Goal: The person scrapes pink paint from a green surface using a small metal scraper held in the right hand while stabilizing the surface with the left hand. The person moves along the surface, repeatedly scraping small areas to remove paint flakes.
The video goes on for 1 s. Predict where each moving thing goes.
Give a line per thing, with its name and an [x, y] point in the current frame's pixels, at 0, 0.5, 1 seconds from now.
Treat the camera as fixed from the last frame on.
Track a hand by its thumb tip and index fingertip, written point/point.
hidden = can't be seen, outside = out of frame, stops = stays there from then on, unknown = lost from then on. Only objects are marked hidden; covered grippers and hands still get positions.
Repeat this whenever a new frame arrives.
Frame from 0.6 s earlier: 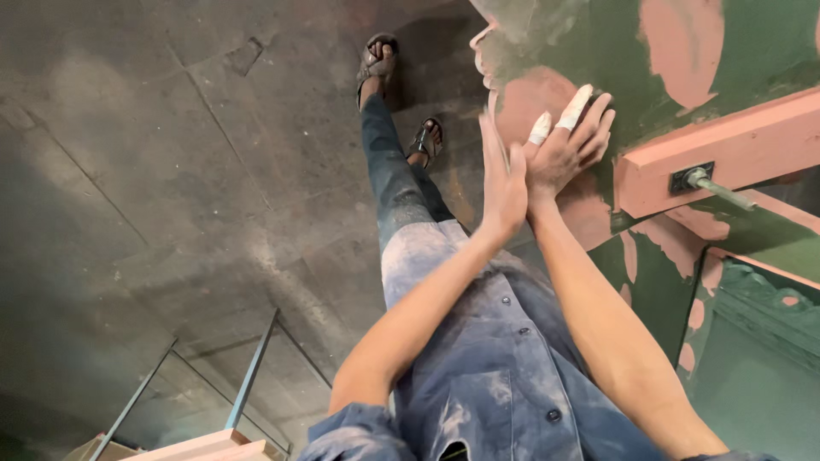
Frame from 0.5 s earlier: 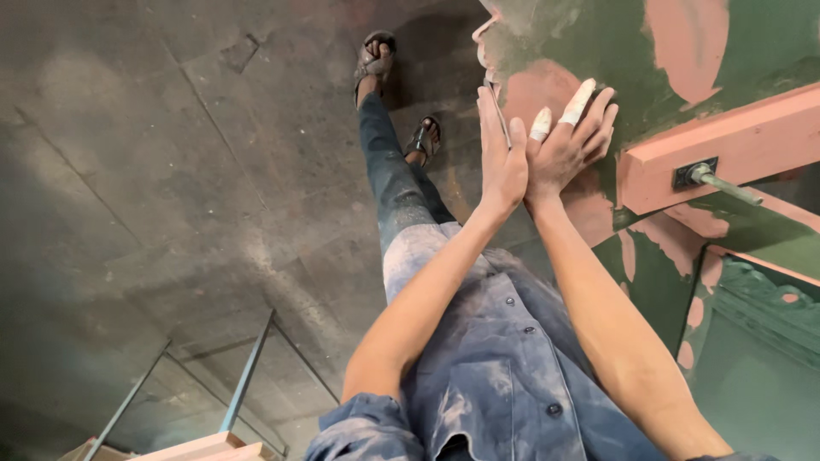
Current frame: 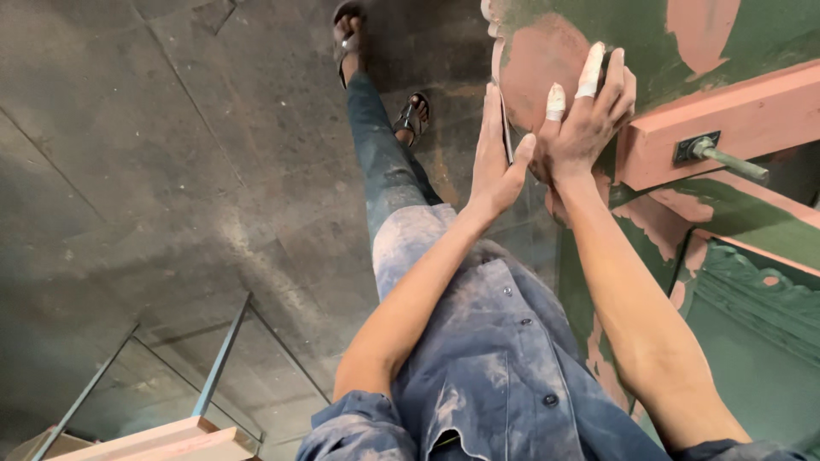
small thin piece of sandpaper: [506, 131] [517, 106] [520, 135]
left hand: [532, 118]/[494, 66] [534, 127]/[498, 83] [538, 126]/[505, 80]

